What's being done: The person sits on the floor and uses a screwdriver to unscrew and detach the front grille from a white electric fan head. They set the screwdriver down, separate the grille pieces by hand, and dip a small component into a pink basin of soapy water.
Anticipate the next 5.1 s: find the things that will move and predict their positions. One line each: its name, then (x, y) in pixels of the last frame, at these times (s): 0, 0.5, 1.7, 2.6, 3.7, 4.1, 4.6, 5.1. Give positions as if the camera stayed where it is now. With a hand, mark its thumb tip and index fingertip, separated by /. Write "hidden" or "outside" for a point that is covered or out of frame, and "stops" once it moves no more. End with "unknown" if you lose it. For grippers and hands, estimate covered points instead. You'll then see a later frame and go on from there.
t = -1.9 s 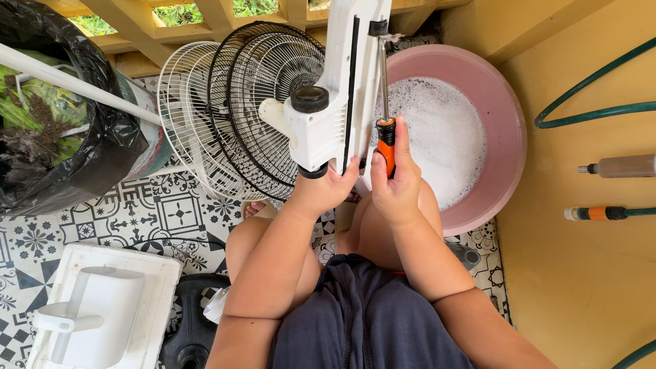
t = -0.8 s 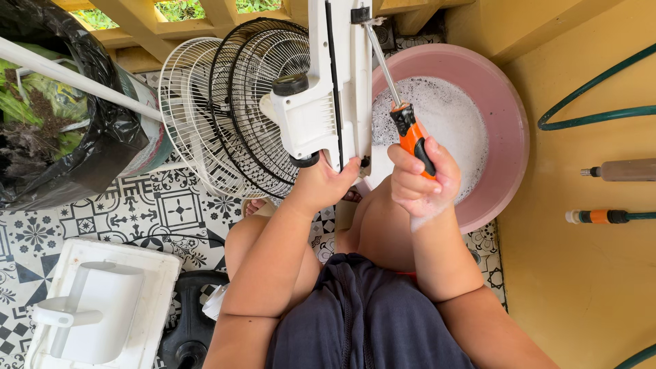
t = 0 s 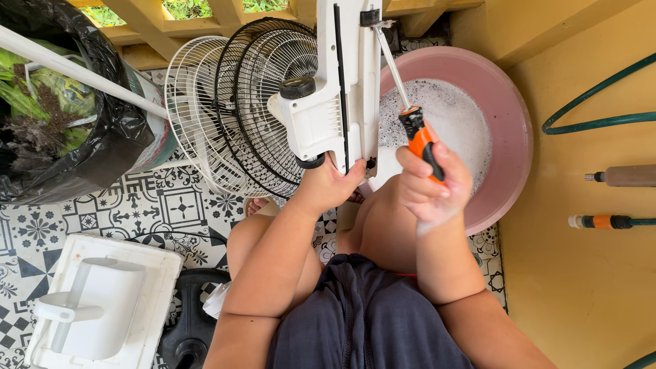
white plastic vacuum floor head with black wheels: (338, 87) (348, 96) (336, 81) (376, 94) (361, 142) (376, 141) (384, 139) (378, 137)
orange and black screwdriver: (411, 118) (442, 148) (429, 141) (435, 72) (425, 118) (423, 122) (427, 119) (421, 124)
left hand: (364, 165)/(360, 144) (367, 174)/(365, 152) (358, 161)/(352, 130) (350, 146)/(319, 90) (362, 150)/(345, 123) (379, 157)/(379, 116) (385, 168)/(382, 108) (386, 165)/(378, 110)
right hand: (442, 148)/(413, 113) (482, 180)/(438, 139) (448, 179)/(440, 128) (386, 116)/(403, 100) (373, 177)/(393, 138) (367, 182)/(390, 125) (388, 167)/(402, 116) (394, 164)/(398, 122)

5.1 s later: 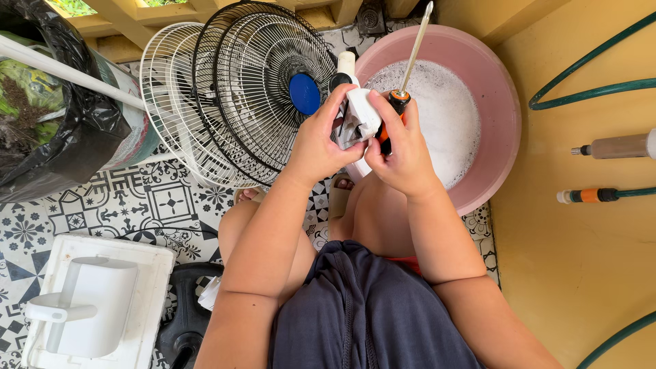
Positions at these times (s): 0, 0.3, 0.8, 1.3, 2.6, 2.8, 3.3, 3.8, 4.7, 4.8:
white plastic vacuum floor head with black wheels: (356, 115) (355, 110) (370, 101) (362, 94) (287, 77) (287, 80) (289, 77) (286, 76) (261, 75) (251, 76)
orange and black screwdriver: (399, 98) (403, 93) (431, 105) (434, 99) (432, 101) (459, 89) (423, 153) (402, 147) (373, 143) (370, 146)
left hand: (366, 144)/(354, 86) (367, 140)/(349, 84) (339, 110)/(284, 62) (310, 98)/(285, 80) (304, 97)/(305, 77) (295, 92)/(312, 79) (308, 94)/(307, 72) (308, 99)/(300, 76) (289, 97)/(272, 75) (284, 99)/(264, 78)
right hand: (374, 142)/(374, 96) (373, 137)/(377, 91) (434, 112)/(424, 97) (427, 129)/(420, 106) (413, 139)/(438, 93) (455, 136)/(476, 116) (451, 176)/(491, 148) (414, 168)/(449, 144) (415, 174)/(400, 160) (404, 178)/(402, 143)

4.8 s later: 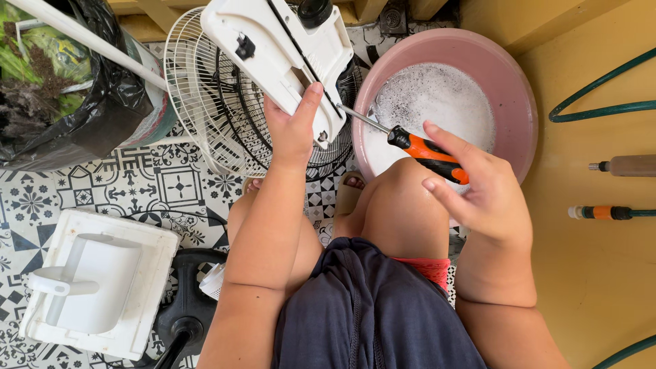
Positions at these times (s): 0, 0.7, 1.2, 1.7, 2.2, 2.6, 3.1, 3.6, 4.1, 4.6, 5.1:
white plastic vacuum floor head with black wheels: (287, 62) (296, 62) (296, 68) (288, 64) (282, 69) (311, 68) (325, 63) (311, 44) (329, 47) (321, 52) (308, 53)
orange and black screwdriver: (405, 140) (385, 138) (392, 139) (407, 150) (471, 120) (423, 168) hidden hidden hidden hidden hidden
left hand: (318, 87)/(300, 64) (314, 88)/(305, 70) (313, 96)/(301, 66) (298, 82)/(312, 62) (268, 78)/(305, 58) (285, 83)/(328, 64) (303, 75)/(347, 67) (308, 64)/(328, 52) (339, 84)/(341, 58) (342, 92)/(344, 68) (343, 102)/(343, 72)
right hand: (436, 176)/(439, 139) (404, 163)/(390, 132) (420, 167)/(393, 138) (434, 175)/(407, 153) (462, 153)/(457, 133) (412, 159)/(418, 166) (417, 106)/(422, 90) (332, 126)/(335, 124) (346, 113)/(347, 115) (351, 116)/(353, 120) (350, 121)/(356, 127)

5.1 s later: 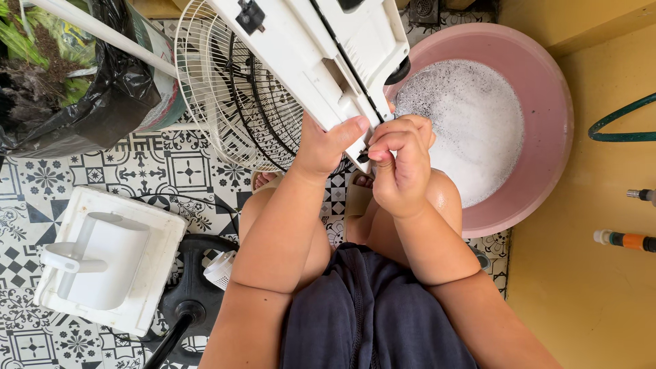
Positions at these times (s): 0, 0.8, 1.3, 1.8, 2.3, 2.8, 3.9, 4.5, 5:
white plastic vacuum floor head with black wheels: (328, 64) (302, 61) (292, 59) (314, 63) (308, 67) (290, 76) (320, 56) (290, 61) (331, 74)
left hand: (363, 121)/(366, 86) (349, 110)/(354, 85) (347, 113)/(352, 86) (366, 120)/(370, 94) (366, 126)/(376, 97) (355, 128)/(369, 93) (342, 123)/(298, 54) (318, 130)/(279, 53) (347, 144)/(332, 85)
right hand: (369, 144)/(375, 151) (338, 160)/(360, 132) (350, 155)/(364, 140) (374, 138)/(377, 144) (386, 138)/(389, 146) (380, 138)/(384, 149) (349, 156)/(353, 155) (335, 154)/(332, 157) (333, 118)/(360, 81)

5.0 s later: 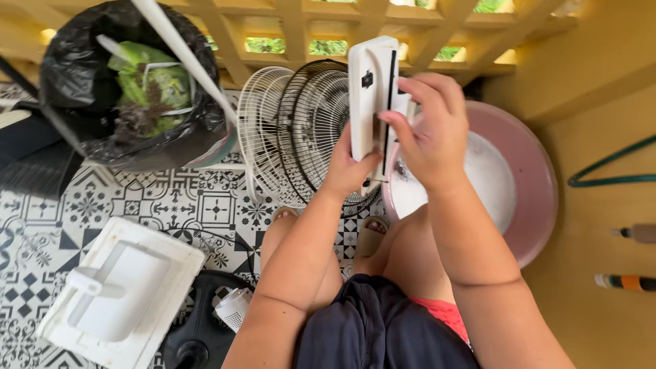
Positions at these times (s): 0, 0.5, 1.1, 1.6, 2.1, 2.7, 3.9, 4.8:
white plastic vacuum floor head with black wheels: (374, 103) (372, 96) (397, 100) (394, 97) (397, 108) (397, 106) (404, 101) (412, 112)
left hand: (382, 150)/(374, 110) (375, 146)/(363, 102) (391, 156)/(387, 112) (385, 152)/(379, 108) (377, 145)/(369, 99) (380, 145)/(373, 99) (392, 150)/(387, 106) (398, 163)/(397, 126)
right hand: (385, 113)/(405, 88) (381, 105)/(389, 100) (403, 107)/(413, 104) (415, 91)/(422, 85) (426, 110)/(433, 103) (428, 113)/(437, 110) (414, 109)/(423, 111) (425, 96)/(432, 88)

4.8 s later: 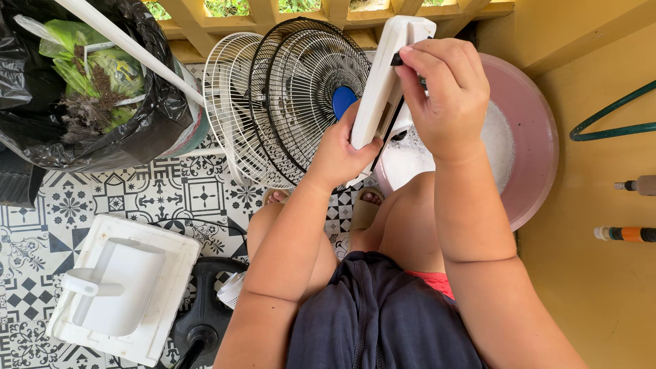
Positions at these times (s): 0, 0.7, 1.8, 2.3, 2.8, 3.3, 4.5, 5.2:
white plastic vacuum floor head with black wheels: (390, 84) (413, 117) (406, 132) (427, 162) (422, 170) (417, 168) (404, 100) (381, 97)
left hand: (379, 144)/(375, 100) (387, 172)/(392, 126) (387, 130)/(394, 108) (415, 173)/(427, 128) (427, 206)/(430, 141) (423, 199)/(413, 142) (400, 129)/(377, 86) (390, 124)/(349, 74)
right hand: (402, 63)/(408, 55) (424, 79)/(460, 48) (395, 179)/(433, 115) (401, 190)/(438, 134) (394, 186)/(435, 146) (392, 189)/(429, 143) (415, 179)/(417, 148) (401, 182)/(406, 132)

